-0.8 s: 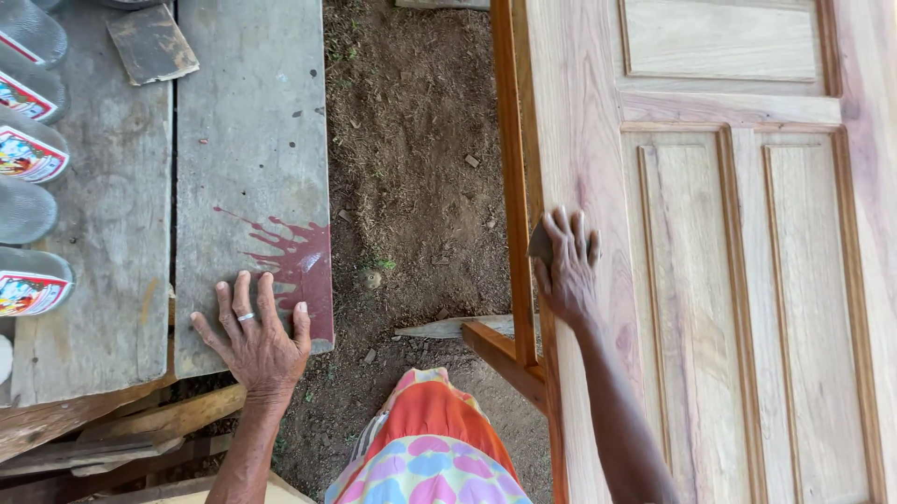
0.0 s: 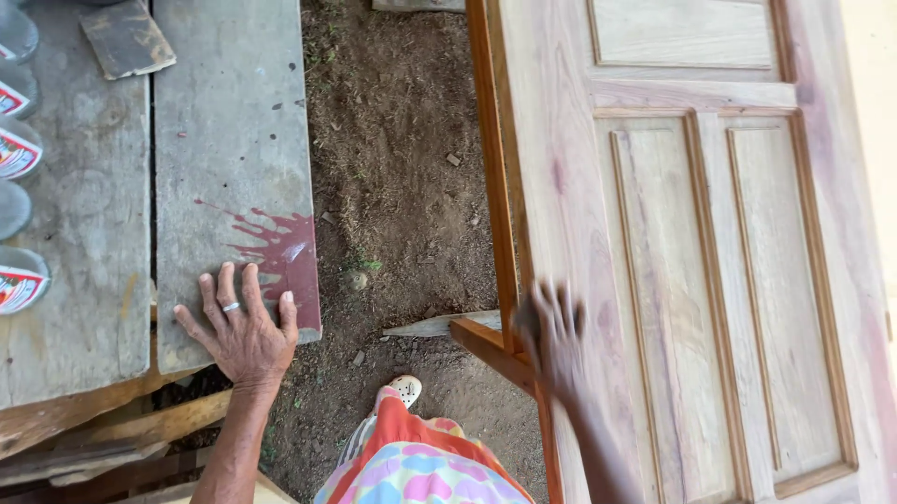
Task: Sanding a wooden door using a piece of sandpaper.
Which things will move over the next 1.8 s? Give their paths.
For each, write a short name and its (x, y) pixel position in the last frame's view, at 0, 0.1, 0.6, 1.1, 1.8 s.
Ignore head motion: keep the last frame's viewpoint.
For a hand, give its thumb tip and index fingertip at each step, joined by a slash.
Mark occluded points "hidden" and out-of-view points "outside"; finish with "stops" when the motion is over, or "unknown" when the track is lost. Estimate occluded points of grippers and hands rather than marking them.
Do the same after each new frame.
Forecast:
small dark piece of sandpaper: (526, 318) (540, 388) (534, 307) (523, 204) (554, 462)
right hand: (522, 333)/(541, 287) (537, 407)/(556, 365) (530, 322)/(548, 283) (518, 220)/(535, 179) (546, 477)/(569, 439)

